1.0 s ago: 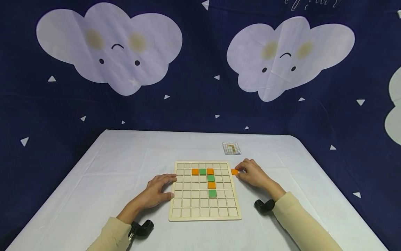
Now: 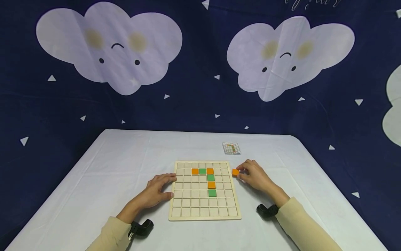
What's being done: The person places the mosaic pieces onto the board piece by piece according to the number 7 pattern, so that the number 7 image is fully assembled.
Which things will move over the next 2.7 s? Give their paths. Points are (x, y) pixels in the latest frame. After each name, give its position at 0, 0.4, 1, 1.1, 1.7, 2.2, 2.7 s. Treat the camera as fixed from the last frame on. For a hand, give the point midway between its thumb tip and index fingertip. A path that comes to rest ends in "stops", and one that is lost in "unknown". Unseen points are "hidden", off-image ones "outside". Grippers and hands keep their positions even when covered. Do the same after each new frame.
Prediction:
orange square mosaic tile: (236, 173) (234, 175) (228, 184) (227, 186) (221, 195) (217, 200) (213, 201)
right hand: (239, 173) (237, 176) (231, 186) (230, 187) (224, 196) (219, 200) (215, 203)

